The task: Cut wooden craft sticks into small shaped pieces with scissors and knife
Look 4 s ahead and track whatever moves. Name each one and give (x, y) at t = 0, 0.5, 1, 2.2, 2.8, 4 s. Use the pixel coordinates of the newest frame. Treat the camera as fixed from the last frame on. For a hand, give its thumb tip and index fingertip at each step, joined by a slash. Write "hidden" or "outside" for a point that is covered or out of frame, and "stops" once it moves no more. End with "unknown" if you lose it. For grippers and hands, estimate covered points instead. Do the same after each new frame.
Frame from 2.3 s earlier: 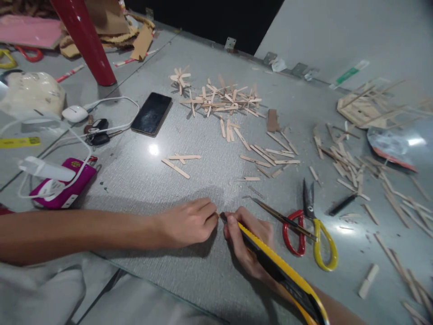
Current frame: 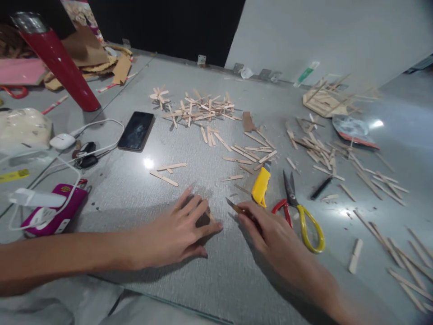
slim metal craft knife: (244, 212) (245, 214) (234, 219) (256, 233) (252, 236) (228, 224)
wooden craft stick with dark markings: (212, 219) (206, 203) (207, 220) (210, 223) stops
left hand: (207, 253)/(223, 224) (181, 235)/(199, 225) (212, 233)/(216, 206) (219, 241)/(223, 208) (219, 243)/(222, 207) (204, 236)/(207, 209)
right hand: (241, 215)/(234, 215) (244, 220)/(236, 217) (239, 228)/(229, 215) (242, 229)/(232, 225) (240, 226)/(234, 230) (244, 236)/(224, 218)

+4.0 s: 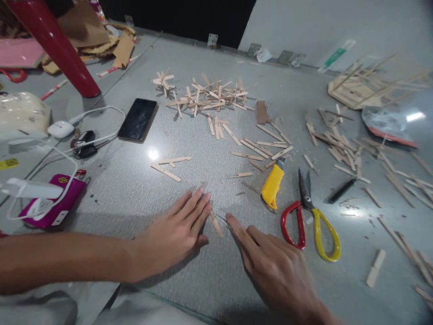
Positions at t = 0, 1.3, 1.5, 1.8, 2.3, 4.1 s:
slim metal craft knife: (233, 226) (245, 206) (257, 235) stops
scissors with red and yellow handles: (308, 206) (308, 206) (308, 206) (314, 211) (402, 190) hidden
wooden craft stick with dark markings: (215, 223) (213, 220) (219, 202) (224, 197) (235, 244) (279, 265)
left hand: (206, 235)/(210, 207) (198, 213)/(199, 221) (200, 207)/(201, 213) (208, 207)/(207, 212) (232, 223)/(222, 224) (251, 258)/(256, 274)
right hand: (250, 239)/(228, 217) (249, 215)/(241, 197) (278, 200)/(272, 194) (305, 217)/(314, 233) (341, 193)/(362, 204) outside/(231, 265)

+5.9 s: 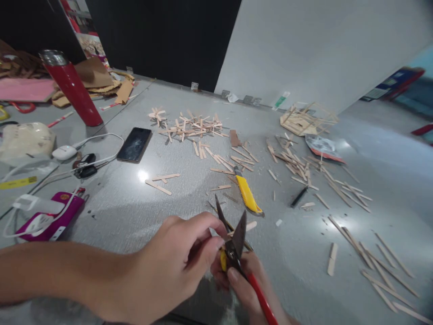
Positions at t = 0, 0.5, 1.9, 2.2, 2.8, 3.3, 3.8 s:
left hand: (220, 238)/(224, 254) (219, 237)/(222, 253) (234, 246)/(222, 256) (237, 251)/(222, 258) (240, 254)/(222, 261) (232, 244)/(222, 256) (228, 244)/(222, 255)
right hand: (226, 268)/(214, 278) (224, 268)/(217, 286) (230, 271)/(219, 291) (232, 272)/(220, 292) (229, 269)/(222, 295) (234, 279)/(218, 281) (236, 271)/(219, 273)

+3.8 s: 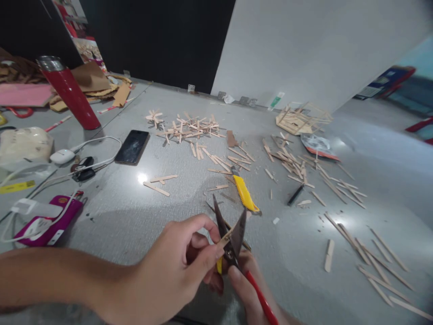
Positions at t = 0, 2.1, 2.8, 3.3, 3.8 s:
left hand: (224, 242)/(218, 253) (226, 247)/(216, 265) (229, 255)/(218, 270) (228, 254)/(218, 269) (232, 254)/(220, 264)
right hand: (232, 268)/(217, 271) (224, 270)/(204, 288) (225, 275)/(192, 265) (220, 269)/(198, 265) unknown

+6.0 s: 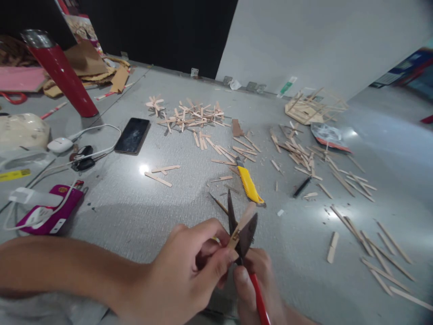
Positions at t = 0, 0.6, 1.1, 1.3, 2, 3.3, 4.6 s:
scissors with red and yellow handles: (241, 255) (240, 254) (240, 254) (240, 254) (236, 246) (284, 233) (242, 242)
wooden craft stick with dark markings: (237, 233) (236, 233) (235, 234) (235, 234) (229, 209) (243, 234) (241, 227)
left hand: (240, 258)/(228, 266) (241, 259)/(227, 266) (241, 254)/(225, 267) (238, 250)/(227, 267) (232, 223)/(223, 240) (253, 246)/(232, 264) (231, 227)/(229, 253)
right hand: (233, 269)/(206, 271) (236, 269)/(208, 280) (235, 269)/(207, 278) (235, 266)/(209, 282) (246, 264)/(218, 273) (237, 233)/(240, 254) (236, 277)/(221, 250)

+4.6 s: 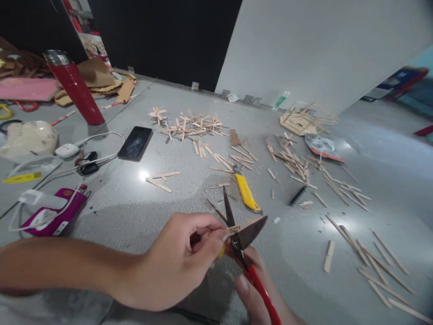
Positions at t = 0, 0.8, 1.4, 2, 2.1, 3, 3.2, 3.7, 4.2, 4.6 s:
scissors with red and yellow handles: (237, 246) (235, 246) (234, 246) (234, 247) (234, 247) (234, 247) (234, 246) (265, 228) (237, 246) (234, 252)
wooden craft stick with dark markings: (235, 230) (235, 230) (233, 231) (232, 231) (232, 231) (230, 227) (232, 226) (231, 212) (237, 233) (232, 238)
left hand: (226, 230)/(225, 256) (226, 232)/(224, 257) (225, 234)/(218, 262) (229, 237)/(218, 263) (228, 236)/(216, 260) (225, 233)/(211, 257) (226, 227)/(219, 255) (225, 216)/(226, 234) (226, 230)/(223, 260) (225, 238)/(214, 271)
right hand: (232, 280)/(217, 255) (231, 282)/(218, 264) (237, 268)/(207, 259) (235, 261)/(216, 271) (233, 261)/(219, 272) unknown

